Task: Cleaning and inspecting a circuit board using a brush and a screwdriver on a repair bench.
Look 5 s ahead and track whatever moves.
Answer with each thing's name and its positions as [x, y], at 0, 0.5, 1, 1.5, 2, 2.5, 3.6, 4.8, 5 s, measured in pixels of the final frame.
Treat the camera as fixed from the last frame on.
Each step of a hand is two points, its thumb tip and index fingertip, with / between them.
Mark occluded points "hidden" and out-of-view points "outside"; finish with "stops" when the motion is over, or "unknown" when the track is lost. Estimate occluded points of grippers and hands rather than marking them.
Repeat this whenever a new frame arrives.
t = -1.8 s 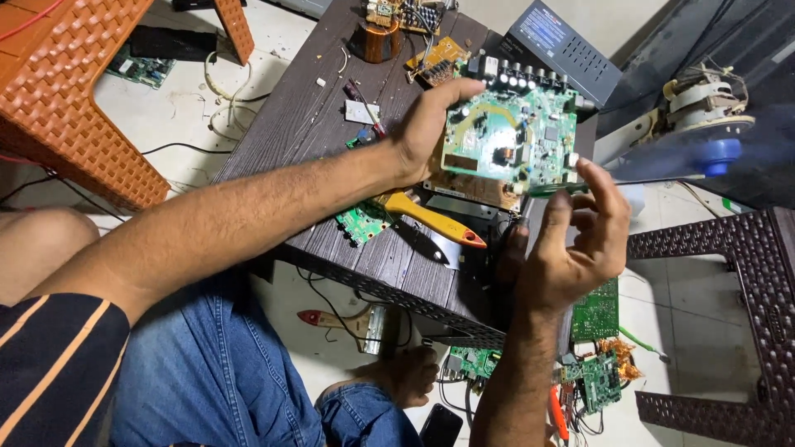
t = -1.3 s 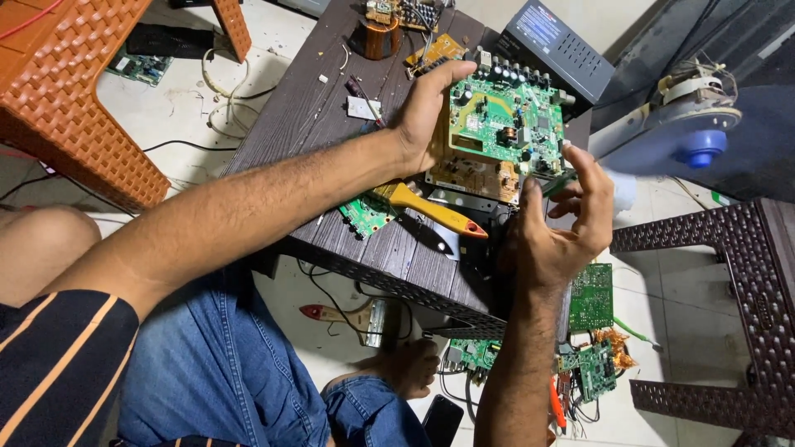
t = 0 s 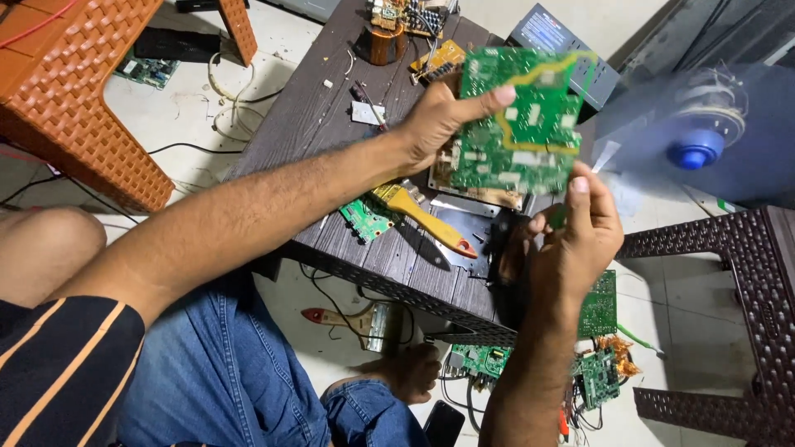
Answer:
green circuit board with yellow stripe: [517, 122] [503, 105] [507, 117] [511, 122] [514, 124] [514, 125] [514, 131] stops
green-handled screwdriver: [556, 216] [538, 184] [536, 185] [540, 188] [546, 176] [538, 174] stops
left hand: [506, 101]/[472, 127] [497, 80]/[450, 113] [508, 90]/[457, 123] [515, 95]/[475, 121] [518, 93]/[496, 102] [518, 96]/[473, 120] [520, 103]/[468, 124] [517, 99]/[463, 128] [516, 100]/[459, 129]
right hand: [578, 181]/[574, 169] [526, 184]/[537, 160] [527, 192]/[538, 159] [536, 189]/[540, 158] [541, 190]/[554, 157] [536, 194]/[544, 157] stops

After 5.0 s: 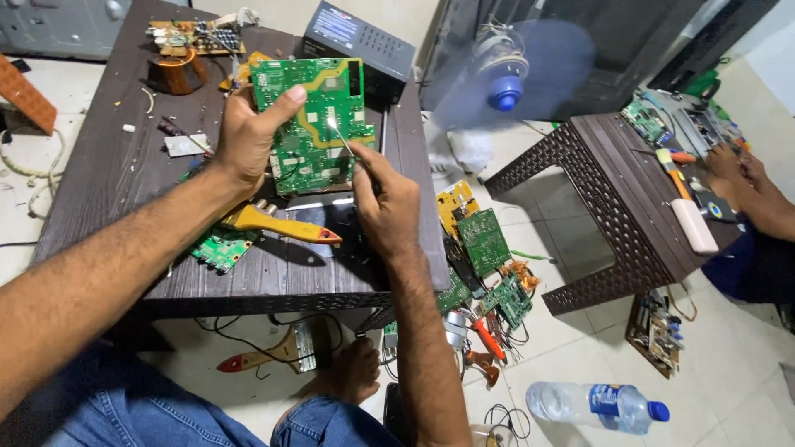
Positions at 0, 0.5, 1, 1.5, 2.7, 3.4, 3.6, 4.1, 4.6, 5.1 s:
left hand: [304, 95]/[263, 136] [303, 94]/[263, 132] [304, 97]/[266, 124] [310, 95]/[274, 113] [318, 99]/[291, 89] [317, 98]/[295, 74] [314, 96]/[294, 75] [302, 101]/[294, 94] [307, 106]/[297, 98] [303, 103]/[291, 105]

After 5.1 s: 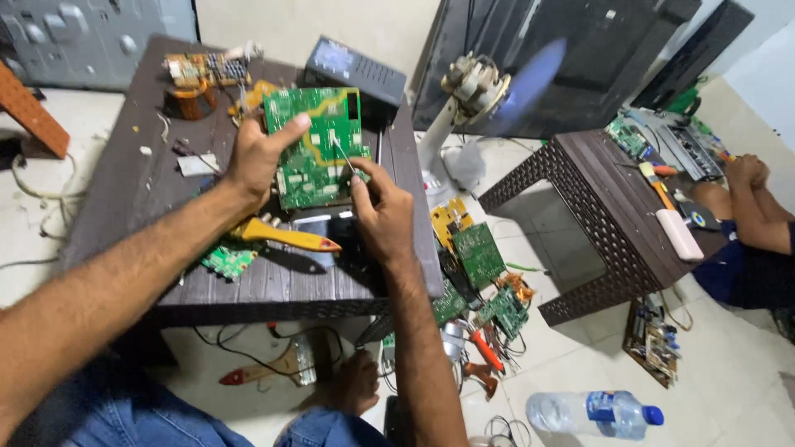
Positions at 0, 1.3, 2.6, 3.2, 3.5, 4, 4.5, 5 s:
green-handled screwdriver: [355, 171] [356, 172] [357, 173] [357, 199] [356, 213] [356, 216] [351, 220] [349, 221]
right hand: [354, 181]/[347, 162] [354, 181]/[346, 160] [356, 180]/[349, 159] [331, 189]/[328, 166] [355, 223]/[359, 211] [355, 222]/[356, 214] [351, 224]/[351, 217] [349, 225]/[350, 218]

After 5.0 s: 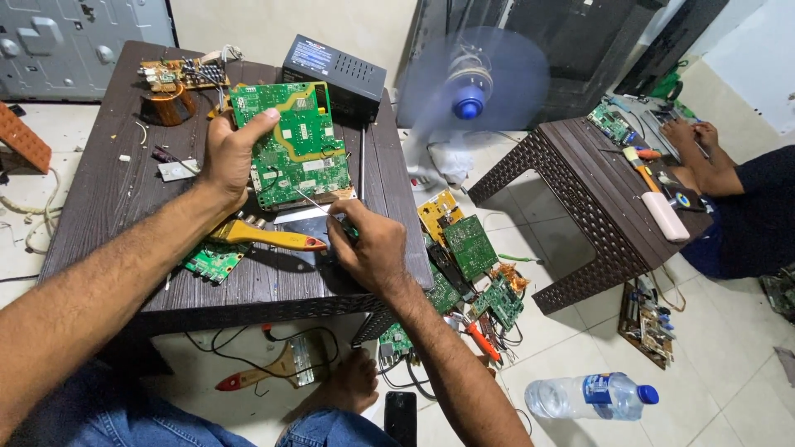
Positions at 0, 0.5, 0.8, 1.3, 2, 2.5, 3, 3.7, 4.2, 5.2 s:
green circuit board with yellow stripe: [289, 143] [289, 142] [288, 142] [282, 139] [282, 144] [284, 152] [277, 158] [274, 155] [265, 133] [190, 125]
green-handled screwdriver: [332, 216] [330, 214] [330, 214] [361, 213] [372, 166] [346, 193] [340, 198] [336, 197] [355, 186] [348, 129]
left hand: [272, 123]/[258, 128] [277, 118]/[261, 122] [274, 121]/[253, 131] [271, 109]/[257, 104] [266, 117]/[254, 118] [275, 128]/[268, 136] [268, 128]/[258, 138] [265, 128]/[256, 139] [254, 100]/[246, 109] [178, 102]/[186, 110]
right hand: [332, 220]/[332, 213] [333, 219]/[331, 213] [332, 220]/[331, 212] [346, 210]/[344, 209] [365, 160]/[368, 151] [337, 180]/[335, 183] [332, 188]/[326, 189] [328, 190]/[322, 181] [356, 180]/[356, 168] [354, 152]/[353, 126]

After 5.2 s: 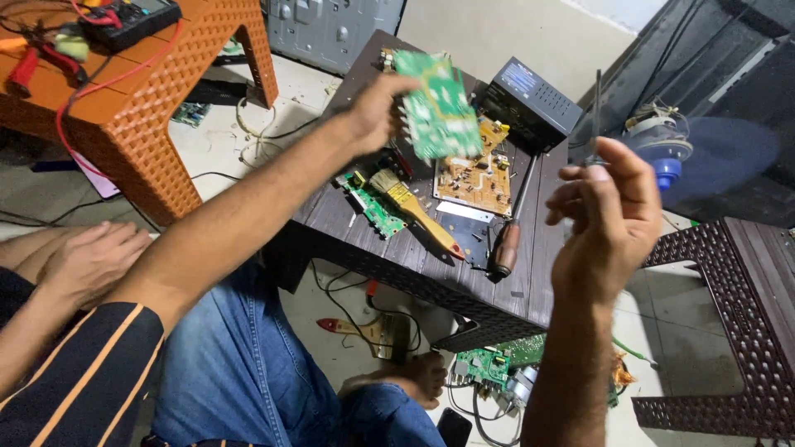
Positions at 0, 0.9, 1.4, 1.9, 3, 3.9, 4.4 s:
green circuit board with yellow stripe: [437, 106] [457, 167] stops
green-handled screwdriver: [595, 149] [466, 184] [464, 182] [465, 186] [461, 180] [271, 217] hidden
left hand: [427, 85]/[428, 93] [391, 148]/[397, 153] [400, 154]/[402, 153] [400, 123]/[398, 134] [59, 63]/[59, 49] [281, 232]/[307, 233] outside
right hand: [591, 171]/[600, 148] [464, 189]/[464, 173] [461, 187]/[463, 172] [465, 191]/[466, 177] [461, 185]/[463, 172] [296, 248]/[300, 236] [323, 244]/[324, 220]

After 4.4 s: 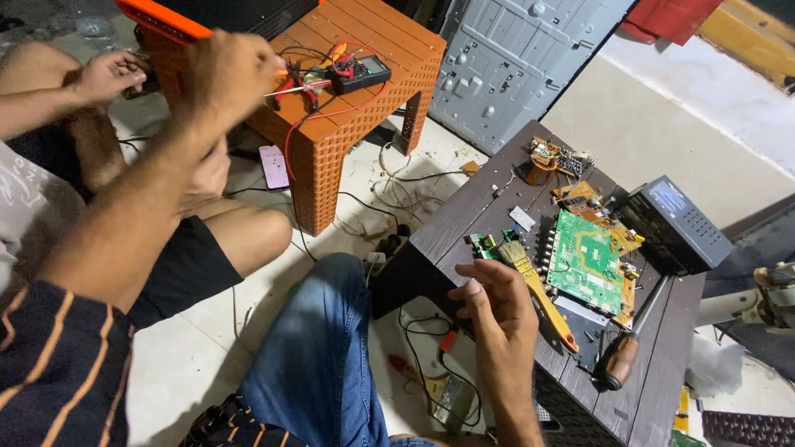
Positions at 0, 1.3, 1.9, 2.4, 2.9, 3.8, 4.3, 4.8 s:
green circuit board with yellow stripe: [586, 262] [586, 262] [586, 262] [586, 262] [575, 272] [599, 261] stops
red-handled screwdriver: [307, 86] [310, 83] [292, 94] [605, 317] [729, 313] [679, 295] [674, 298] [673, 300]
left hand: [284, 57]/[277, 67] [285, 104]/[282, 89] [272, 98]/[258, 96] [562, 283]/[549, 284] [596, 234]/[583, 229] [621, 226]/[624, 221] [626, 226]/[630, 221] [627, 226]/[632, 222]
right hand: [472, 284]/[474, 264] [490, 282]/[492, 265] [498, 286]/[488, 273] [578, 286]/[569, 281] [719, 287]/[713, 297] [672, 277]/[663, 278] [665, 286]/[653, 283] [663, 293]/[648, 288]

